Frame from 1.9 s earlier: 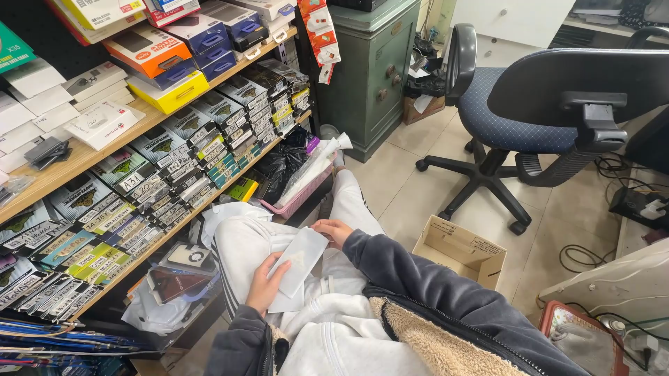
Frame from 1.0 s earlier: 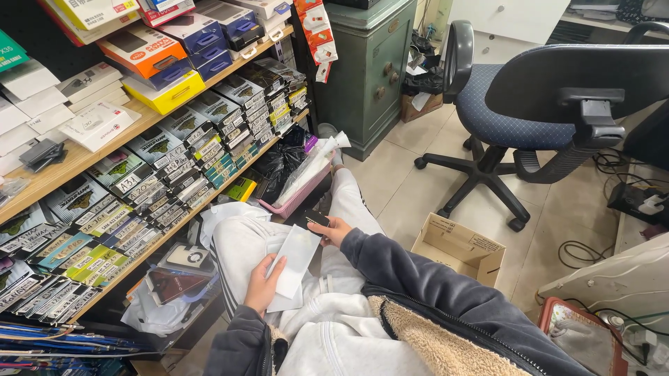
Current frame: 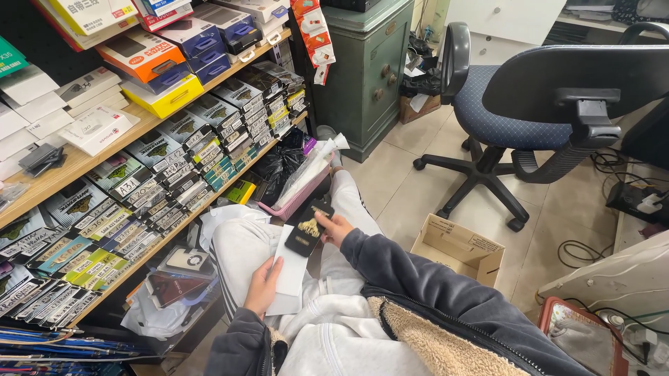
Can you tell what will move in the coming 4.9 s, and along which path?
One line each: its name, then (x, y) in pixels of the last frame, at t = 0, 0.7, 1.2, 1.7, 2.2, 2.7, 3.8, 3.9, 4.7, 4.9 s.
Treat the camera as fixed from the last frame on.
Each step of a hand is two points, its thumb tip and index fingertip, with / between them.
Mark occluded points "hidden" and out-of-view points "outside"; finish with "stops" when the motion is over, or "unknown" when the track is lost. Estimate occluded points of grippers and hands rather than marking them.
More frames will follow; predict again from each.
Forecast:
black screen protector with gold logo: (308, 228) (304, 239) (301, 236) (298, 237) (300, 236) (294, 233) (294, 234) (299, 236) stops
right hand: (319, 213)/(317, 224) (307, 228)/(311, 223) (298, 266)/(279, 255) (301, 241)/(289, 228) (311, 226)/(308, 204) (301, 254)/(285, 249) (308, 230)/(299, 213) (310, 226)/(308, 204) (312, 226)/(309, 205) (302, 256)/(285, 244)

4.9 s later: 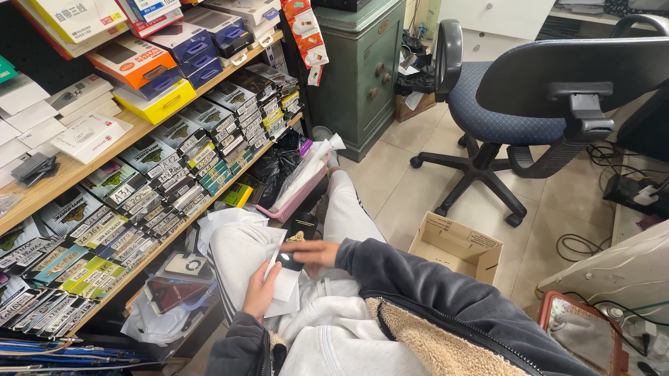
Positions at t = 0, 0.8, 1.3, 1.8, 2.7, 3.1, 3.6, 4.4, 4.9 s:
black screen protector with gold logo: (296, 239) (292, 237) (289, 237) (283, 234) (291, 238) (296, 239) (297, 241) (296, 237) (300, 234)
right hand: (298, 258)/(281, 247) (297, 263)/(283, 265) (300, 242)/(289, 227) (298, 251)/(289, 256) (297, 258)/(282, 259) (299, 252)/(284, 241) (305, 232)/(301, 210) (305, 237)/(299, 236) (308, 229)/(309, 224)

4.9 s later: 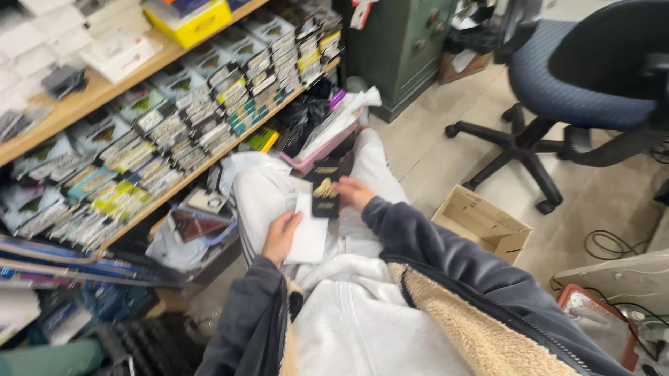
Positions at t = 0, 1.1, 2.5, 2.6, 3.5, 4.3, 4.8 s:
white translucent sleeve: (308, 228) (310, 227) (477, 231) (473, 244) hidden hidden hidden
left hand: (302, 212)/(297, 212) (306, 210)/(297, 210) (301, 211)/(314, 211) (303, 210)/(316, 211) (307, 218)/(307, 201) (307, 219)/(307, 199) (308, 216)/(306, 206)
right hand: (334, 186)/(335, 181) (328, 192)/(334, 162) (501, 233)/(506, 231) (497, 243)/(501, 241) (452, 242)/(457, 244) (330, 203)/(324, 195) (334, 190)/(332, 182)

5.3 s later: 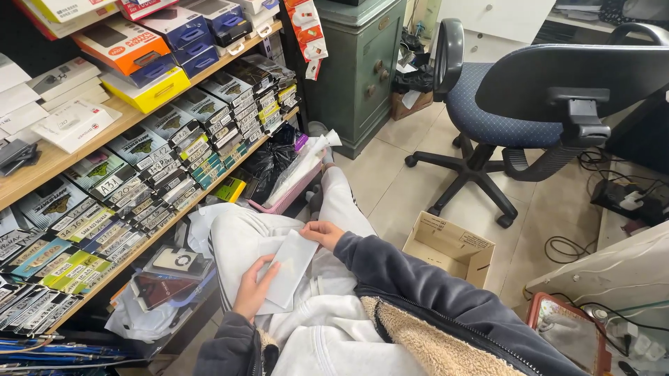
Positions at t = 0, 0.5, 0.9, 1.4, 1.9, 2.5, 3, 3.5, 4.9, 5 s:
white translucent sleeve: (290, 267) (286, 270) (286, 273) (283, 271) (278, 271) (278, 281) stops
black screen protector with gold logo: hidden hidden hidden (303, 226) (301, 224) (291, 240) (289, 242) (290, 243) (294, 238) (293, 238)
remaining white sleeves: (272, 307) (271, 309) (268, 310) (265, 308) (269, 308) (269, 310) (283, 303) stops
right hand: (303, 232)/(304, 238) (302, 231)/(296, 238) (303, 244)/(300, 244) (305, 231)/(306, 236) (310, 210)/(313, 220) (300, 237)/(303, 199) (299, 233)/(293, 209) (295, 241)/(286, 217) (295, 267)/(275, 256) (295, 259)/(276, 248)

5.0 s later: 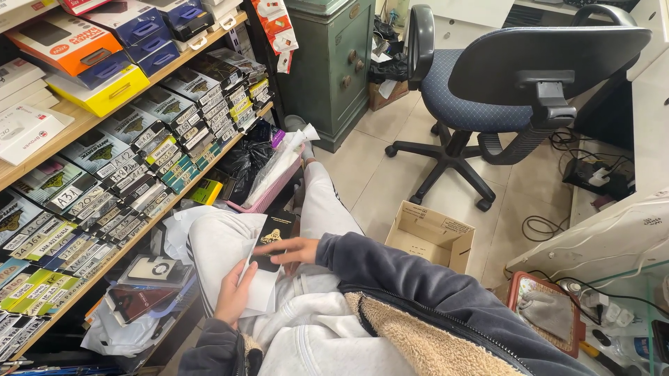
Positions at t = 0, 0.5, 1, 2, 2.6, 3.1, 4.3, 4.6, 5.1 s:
right hand: (276, 261)/(256, 250) (275, 266)/(254, 257) (275, 269)/(253, 258) (276, 244)/(263, 220) (277, 247)/(263, 225) (274, 246)/(258, 234) (277, 271)/(252, 257) (277, 235)/(271, 210) (274, 264)/(254, 253)

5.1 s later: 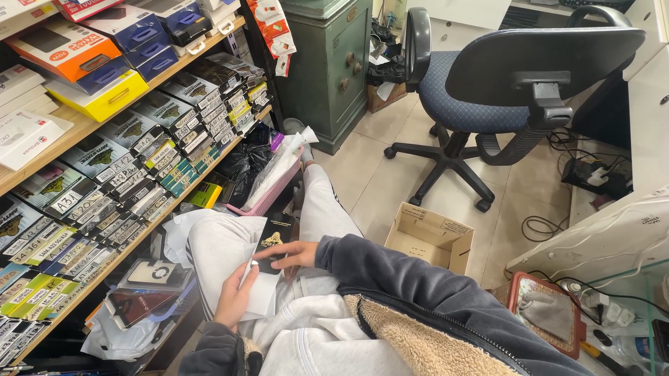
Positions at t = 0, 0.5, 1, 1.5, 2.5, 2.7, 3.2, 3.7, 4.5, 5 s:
right hand: (275, 266)/(255, 255) (277, 273)/(254, 259) (276, 255)/(257, 239) (281, 234)/(279, 206) (278, 239)/(275, 211) (277, 273)/(253, 258) (278, 237)/(276, 210) (275, 254)/(262, 227) (276, 265)/(260, 265) (278, 245)/(264, 225)

